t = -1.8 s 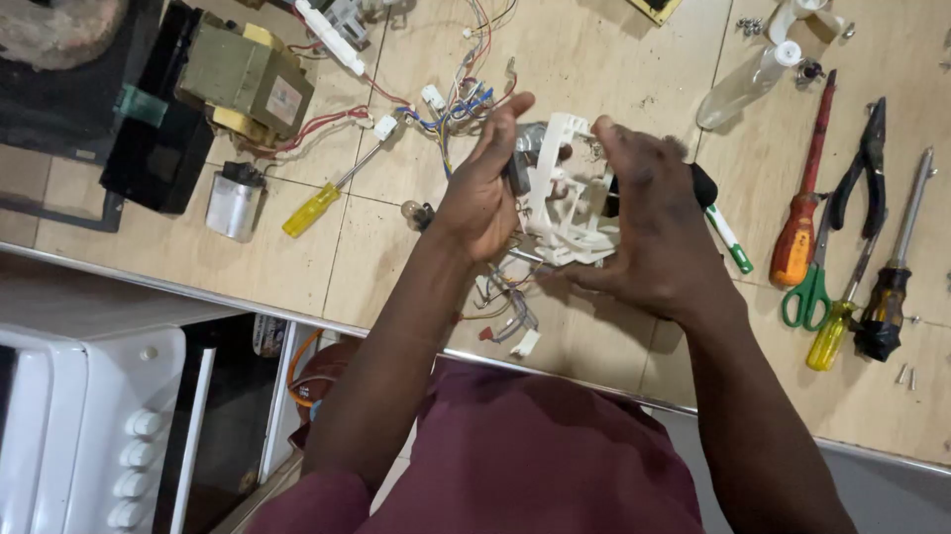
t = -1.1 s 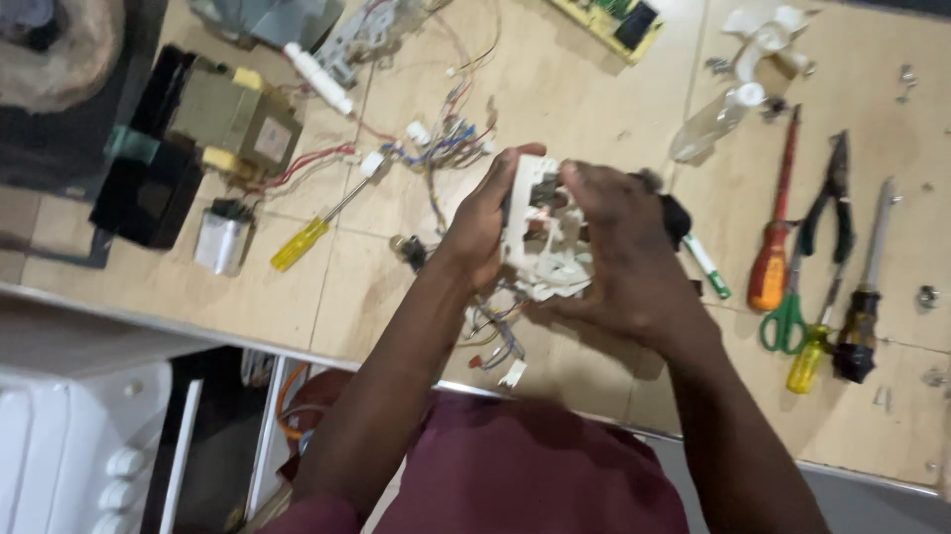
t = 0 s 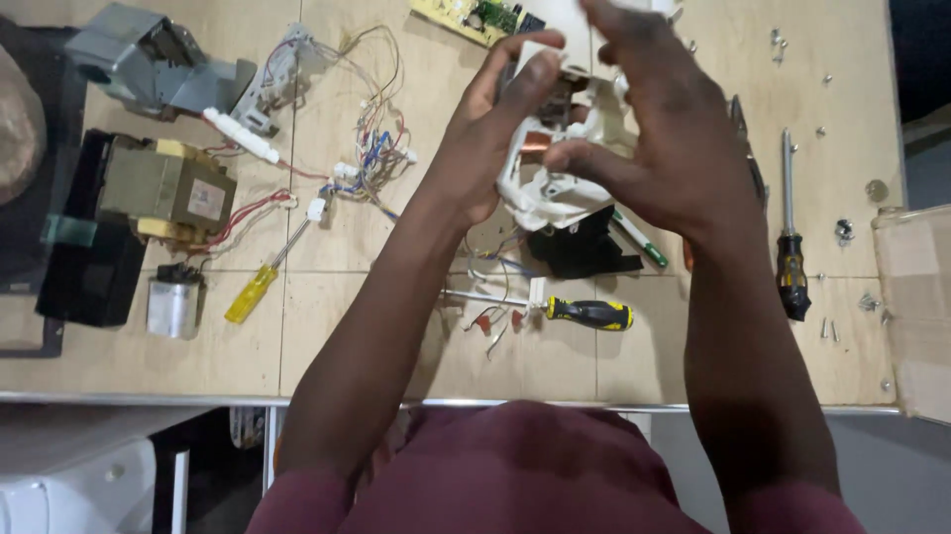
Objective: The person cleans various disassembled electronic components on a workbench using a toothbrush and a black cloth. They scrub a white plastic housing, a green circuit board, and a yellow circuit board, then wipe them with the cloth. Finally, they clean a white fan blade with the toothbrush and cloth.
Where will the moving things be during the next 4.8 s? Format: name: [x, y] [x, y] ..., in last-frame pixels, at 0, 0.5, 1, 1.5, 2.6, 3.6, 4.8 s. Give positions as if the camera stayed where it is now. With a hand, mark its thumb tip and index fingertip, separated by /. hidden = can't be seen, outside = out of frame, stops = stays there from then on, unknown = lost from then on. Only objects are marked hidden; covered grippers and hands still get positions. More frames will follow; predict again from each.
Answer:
white plastic housing: [562, 141] [518, 192] [478, 234] [476, 223] [507, 204] [510, 235] [510, 235]
small metal motor with copper coil: [547, 119] [501, 152] [473, 177] [447, 200] [404, 170] [429, 160] [441, 191]
left hand: [550, 60]/[562, 45] [494, 124]/[515, 103] [456, 182]/[469, 156] [415, 176]/[445, 153] [362, 183]/[364, 135] [392, 163]/[423, 115] [401, 203]/[457, 190]
right hand: [536, 156]/outside [519, 171]/[509, 115] [453, 226]/[465, 147] [515, 217]/[523, 163] [564, 209]/[562, 159] [565, 202]/[560, 166] [607, 231]/[619, 191]

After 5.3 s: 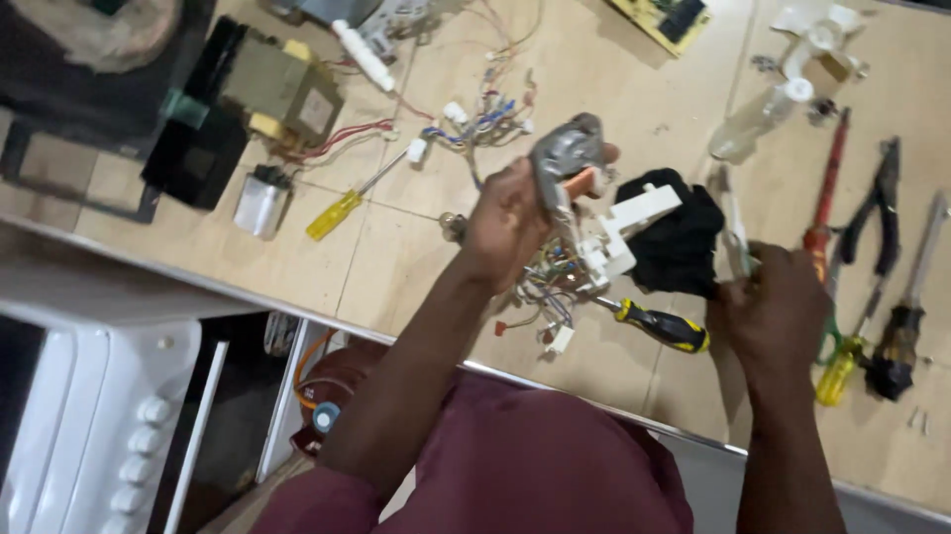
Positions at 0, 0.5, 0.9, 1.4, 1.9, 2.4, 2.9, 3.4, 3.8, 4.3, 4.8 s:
small metal motor with copper coil: [571, 160] [636, 228] [638, 253] [621, 221] [619, 211] [612, 208] [631, 216] [602, 203] [600, 181] [594, 172] [584, 170]
green and white toothbrush: [734, 230] [793, 261] [858, 265] [776, 230] [754, 203] [708, 224] [710, 223] [740, 213] [706, 222] [650, 213] [645, 244]
left hand: [526, 158]/[585, 131] [623, 288]/[652, 178] [625, 319]/[649, 167] [578, 260]/[622, 161] [577, 239]/[630, 171] [621, 221]/[634, 173] [643, 237]/[660, 183] [620, 215]/[625, 171] [572, 169]/[622, 151] [534, 139]/[609, 127] [531, 137]/[583, 120]
right hand: [738, 283]/[752, 250] [816, 285]/[799, 254] [898, 292]/[869, 298] [834, 264]/[789, 248] [792, 238]/[768, 199] [735, 264]/[716, 227] [750, 256]/[727, 216] [786, 260]/[763, 223] [750, 246]/[718, 225] [693, 242]/[689, 229] [687, 274]/[689, 256]

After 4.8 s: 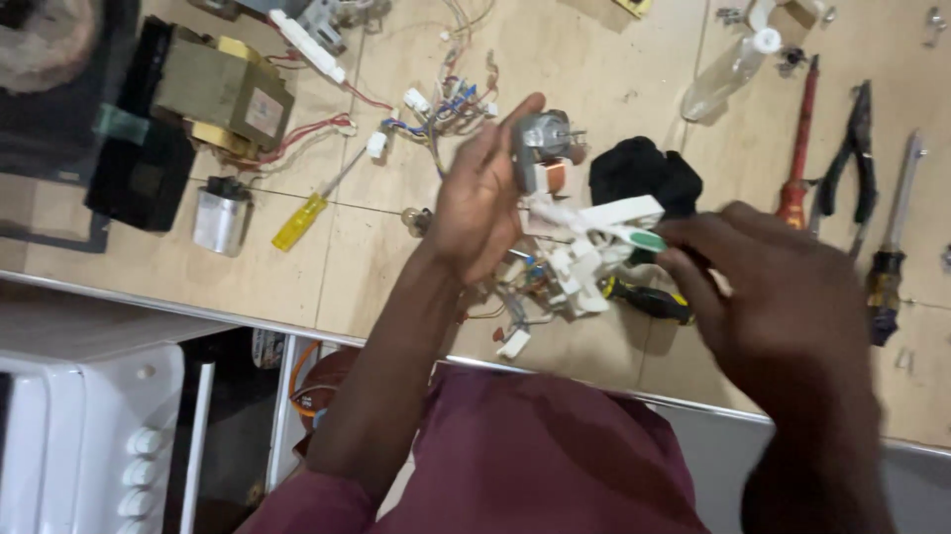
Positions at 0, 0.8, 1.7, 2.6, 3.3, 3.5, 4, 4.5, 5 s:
small metal motor with copper coil: [545, 151] [502, 132] [542, 137] [562, 145] [592, 149] [613, 154] [626, 177] [623, 174] [622, 165]
green and white toothbrush: [609, 228] [582, 249] [591, 182] [630, 146] [726, 108] [673, 172] [665, 182] [710, 99] [639, 143]
left hand: [484, 122]/[539, 98] [500, 129]/[504, 109] [525, 147]/[524, 100] [552, 140]/[543, 94] [590, 167]/[581, 105] [622, 181]/[606, 112] [633, 219]/[638, 138] [625, 199]/[625, 139] [621, 192]/[616, 124]
right hand: [659, 252]/[661, 231] [631, 303]/[613, 254] [651, 249]/[633, 205] [669, 225]/[662, 181] [779, 175]/[753, 140] [739, 176]/[721, 158] [703, 147]/[721, 141] [755, 44]/[798, 68] [677, 103]/[718, 107]

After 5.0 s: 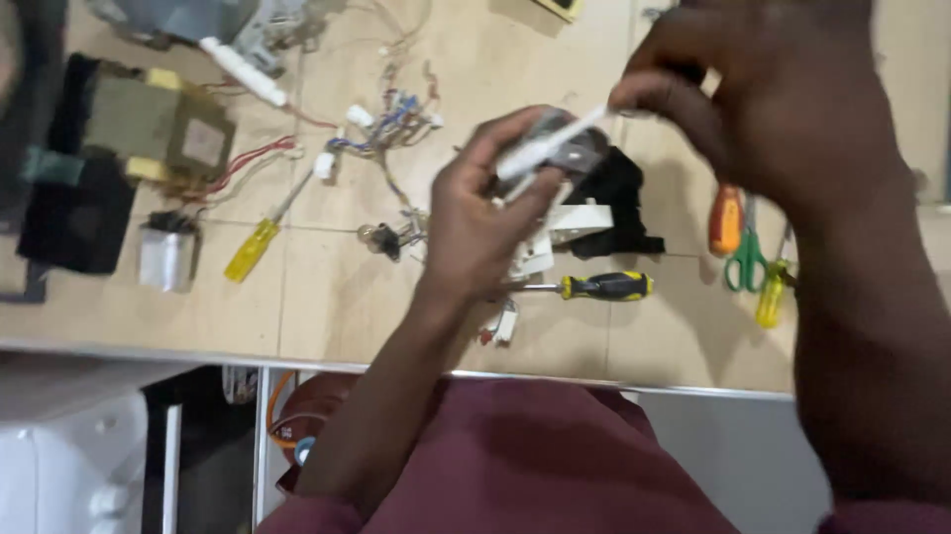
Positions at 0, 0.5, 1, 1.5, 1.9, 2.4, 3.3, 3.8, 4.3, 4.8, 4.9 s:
white plastic housing: [557, 233] [557, 233] [557, 233] [557, 233] [557, 233] [557, 233] [557, 233] [557, 233] [541, 209] [524, 110] [520, 87]
small metal motor with copper coil: [557, 153] [548, 161] [541, 197] [537, 218] [527, 199] [513, 182] [477, 156] [464, 138] [472, 99] [475, 149] [476, 163]
green and white toothbrush: [572, 131] [646, 116] [693, 104] [647, 137] [606, 179] [579, 172] [611, 117] [711, 159] [585, 165] [534, 63] [523, 42]
left hand: [559, 179]/[547, 113] [548, 188]/[533, 126] [539, 213]/[526, 172] [527, 226]/[520, 196] [514, 230]/[504, 175] [512, 207]/[497, 147] [440, 126]/[469, 112] [425, 86]/[473, 88] [479, 47]/[477, 60] unknown
right hand: [600, 89]/[640, 90] [690, 88]/[732, 107] [742, 88]/[789, 94] [686, 113]/[734, 120] [661, 154]/[648, 172] [624, 145]/[637, 164] [658, 105]/[685, 103] [676, 162]/[696, 146] [576, 209]/[575, 173] unknown

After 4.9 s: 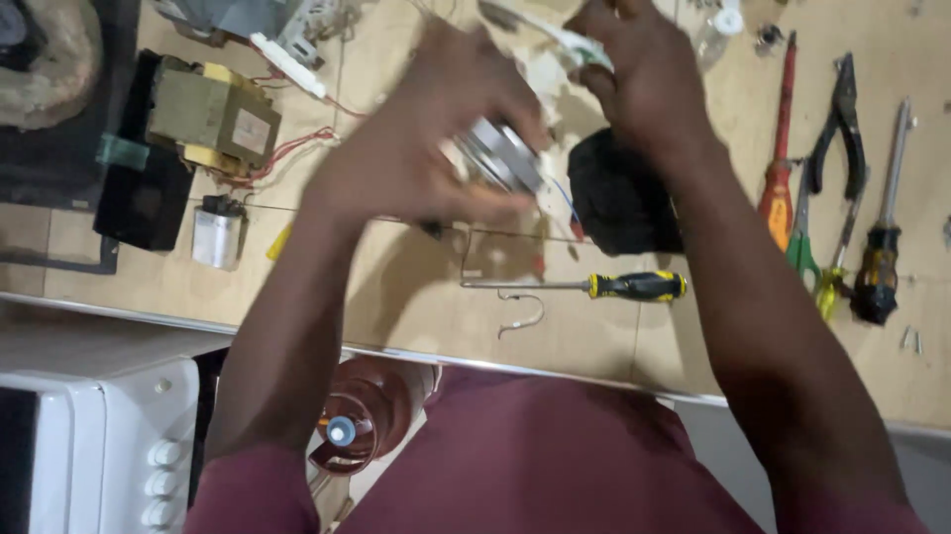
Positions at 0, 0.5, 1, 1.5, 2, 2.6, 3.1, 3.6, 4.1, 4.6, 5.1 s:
white plastic housing: [547, 82] [476, 141] [476, 141] [476, 141] [485, 133] [447, 156] [443, 157] [443, 157] [443, 157] [443, 157] [441, 165]
small metal motor with copper coil: [495, 156] [575, 99] [566, 115] [587, 119] [579, 81] [552, 117] [558, 109] [560, 120] [569, 114] stops
green and white toothbrush: [557, 36] [626, 99] [664, 137] hidden hidden hidden hidden hidden [684, 171] stops
multicoloured wiring harness: [419, 119] [419, 119] [419, 119] [419, 119] [419, 119] [419, 119] [419, 119] [388, 154] [389, 122] [383, 139] [380, 130]
left hand: [544, 202]/[534, 136] [575, 145]/[580, 71] [605, 106]/[579, 96] [523, 136]/[572, 50] [467, 176]/[525, 88] [498, 158]/[479, 119] [421, 191]/[371, 133] [410, 191]/[394, 156] [418, 181]/[405, 153] [380, 236]/[331, 190] [355, 207]/[346, 191]
right hand: [581, 70]/[577, 23] [615, 118]/[615, 73] [676, 156]/[675, 117] [593, 125]/[597, 78] [594, 80]/[585, 41] [560, 91]/[551, 67] [582, 99]/[566, 71] [566, 110]/[544, 79] [572, 190]/[567, 160] [508, 254]/[515, 230] [456, 166]/[442, 123]

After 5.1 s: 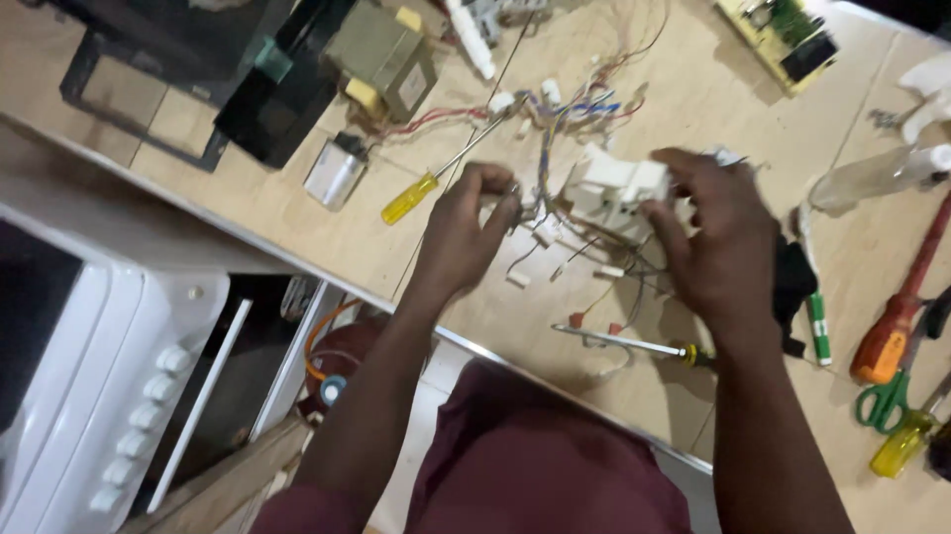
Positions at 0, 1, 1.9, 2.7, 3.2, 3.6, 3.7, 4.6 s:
white plastic housing: [617, 193] [641, 179] stops
green and white toothbrush: [813, 286] [813, 286] [813, 286] [837, 275] outside [892, 446] [945, 464] outside
green and yellow circuit board with display: [780, 37] [801, 35] outside [735, 355] [731, 297] [815, 247] [813, 237] [690, 355]
multicoloured wiring harness: [550, 133] [576, 128] stops
left hand: [512, 202]/[507, 183] [817, 14]/outside outside [779, 297]/[901, 376] [753, 268]/[878, 318] [871, 182]/outside [853, 171]/outside [737, 394]/[655, 290]
right hand: [652, 203]/[657, 159] [864, 303]/[884, 271] [874, 344]/[897, 310] [845, 319]/[859, 287] [892, 449]/[907, 435] [946, 490]/[877, 430] outside/[914, 448] outside

